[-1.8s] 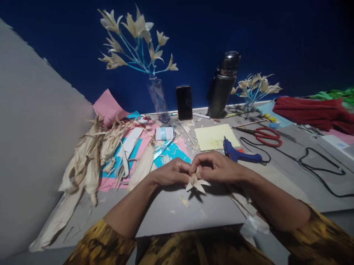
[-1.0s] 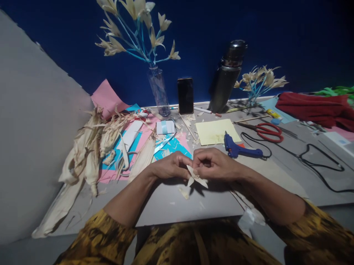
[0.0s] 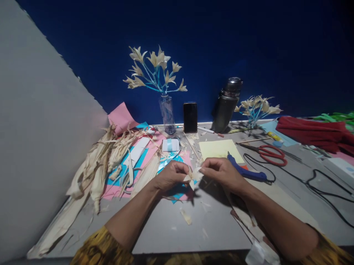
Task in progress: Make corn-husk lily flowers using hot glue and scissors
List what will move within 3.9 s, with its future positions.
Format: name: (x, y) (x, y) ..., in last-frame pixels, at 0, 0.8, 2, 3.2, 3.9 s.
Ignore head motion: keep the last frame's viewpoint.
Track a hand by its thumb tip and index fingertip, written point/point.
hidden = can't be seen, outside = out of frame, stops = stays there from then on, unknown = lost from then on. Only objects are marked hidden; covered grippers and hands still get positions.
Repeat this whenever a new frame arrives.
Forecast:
small corn-husk lily flower: (194, 177) (196, 177) (175, 153) (180, 164) (179, 170)
left hand: (193, 181)/(189, 180) (198, 179)/(193, 177) (180, 153)/(177, 156) (180, 169)/(179, 170) (182, 175)/(177, 176)
right hand: (200, 171)/(203, 175) (199, 179)/(200, 180) (247, 164)/(251, 168) (237, 190)/(238, 194) (203, 192)/(196, 184)

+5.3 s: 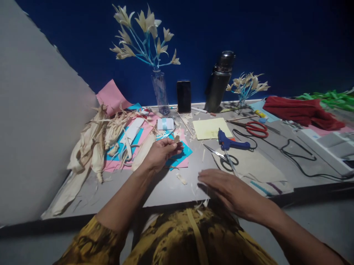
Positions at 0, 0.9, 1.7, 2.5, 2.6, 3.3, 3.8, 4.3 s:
small corn-husk lily flower: (177, 141) (180, 137) (185, 145) (182, 152) stops
broad flat corn husk: (144, 149) (144, 149) (144, 149) (141, 164) (141, 157) (142, 157) (143, 154) (143, 154)
small corn-husk scrap: (181, 179) (185, 206) hidden hidden hidden hidden hidden hidden
left hand: (180, 145)/(174, 147) (181, 143)/(177, 141) (179, 145)/(182, 146) (160, 129)/(163, 133) (142, 125)/(147, 125) (146, 135)/(149, 136) (160, 127)/(162, 128) unknown
right hand: (212, 192)/(198, 186) (194, 228)/(188, 228) (212, 180)/(207, 181) (212, 180)/(206, 181) (211, 183)/(204, 183) (196, 185)/(192, 186) (229, 175)/(225, 174) (232, 167)/(229, 162)

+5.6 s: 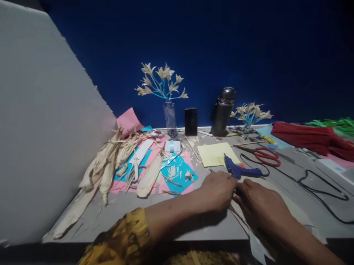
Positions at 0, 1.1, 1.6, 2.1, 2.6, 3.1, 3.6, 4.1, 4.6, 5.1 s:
black-handled scissors: hidden (342, 184) (262, 169) (216, 159) (213, 163) (216, 161) (221, 156) (219, 158) (205, 168) (204, 167)
roll of white tape: hidden hidden hidden (139, 174) (128, 158) (150, 147) (199, 160) (196, 159) (190, 155) (187, 156)
long thin corn-husk strip: hidden hidden hidden hidden (141, 178) (158, 184) hidden hidden hidden hidden
left hand: (231, 197)/(232, 192) (169, 183)/(170, 176) (151, 188)/(149, 174) (138, 182)/(141, 178) (116, 154)/(113, 157) (151, 153)/(146, 143) (197, 172)/(200, 160) (194, 166)/(193, 156) (189, 164)/(187, 151) (189, 163)/(184, 151)
right hand: (241, 195)/(240, 194) (313, 197)/(302, 191) unknown

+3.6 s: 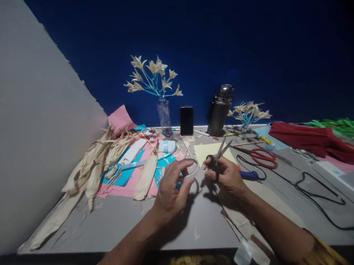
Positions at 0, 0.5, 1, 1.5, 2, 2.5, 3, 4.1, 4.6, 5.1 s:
black-handled scissors: (216, 160) (214, 162) (199, 172) (198, 170) (198, 174) (212, 160) (197, 178) (193, 180) (194, 181) (192, 195)
roll of white tape: (188, 169) (183, 166) (179, 161) (175, 163) (174, 169) (174, 172) (178, 174) (148, 174) (132, 178) (132, 178)
long thin corn-husk strip: hidden hidden hidden hidden hidden (144, 235) hidden (147, 233) (147, 234) (145, 243)
left hand: (189, 178)/(192, 165) (185, 172)/(185, 160) (181, 169)/(178, 155) (180, 168)/(176, 154) (181, 170)/(182, 165) (177, 170)/(171, 170) (187, 172)/(181, 172) (154, 170)/(156, 168) (169, 159)/(167, 162) (168, 185)/(168, 190)
right hand: (205, 173)/(207, 165) (208, 174)/(207, 167) (199, 190)/(201, 181) (199, 183)/(206, 179) (199, 186)/(204, 188) (207, 176)/(208, 175) (198, 194)/(203, 192) (201, 185)/(205, 187) (204, 188)/(203, 184) (202, 199)/(201, 194)

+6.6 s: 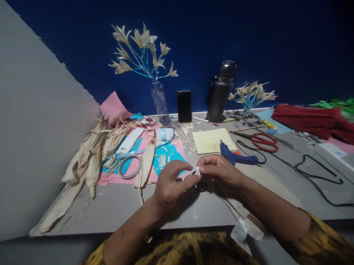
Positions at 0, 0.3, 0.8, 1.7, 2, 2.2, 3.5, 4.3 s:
small piece of white tape: (197, 172) (199, 168) (207, 155) (199, 160) (200, 158) (200, 160) stops
left hand: (192, 181)/(199, 178) (190, 180)/(201, 176) (198, 164)/(196, 166) (197, 166)/(193, 168) (201, 166)/(199, 166) stops
right hand: (198, 169)/(200, 173) (199, 166)/(203, 170) (205, 155)/(210, 163) (200, 161)/(201, 164) (198, 158)/(202, 166) (199, 159)/(203, 166) (200, 160)/(203, 167) (201, 163)/(205, 167)

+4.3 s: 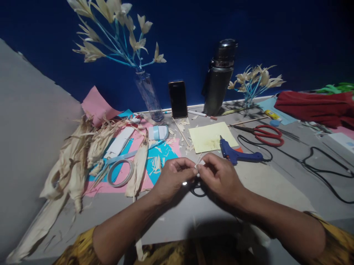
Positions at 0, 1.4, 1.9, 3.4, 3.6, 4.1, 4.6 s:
small piece of white tape: (198, 166) (197, 166) (196, 166) (195, 169) (196, 170) (197, 173) (193, 175)
left hand: (201, 171)/(196, 173) (199, 172)/(195, 175) (199, 171)/(195, 175) (196, 175)/(195, 176) (195, 177)/(196, 177) (200, 174)/(196, 176) (196, 180)/(191, 182)
right hand: (200, 167)/(204, 172) (200, 167)/(203, 172) (200, 167)/(203, 171) (195, 167)/(200, 172) (196, 168)/(201, 173) (197, 170)/(206, 175) (193, 173)/(202, 178)

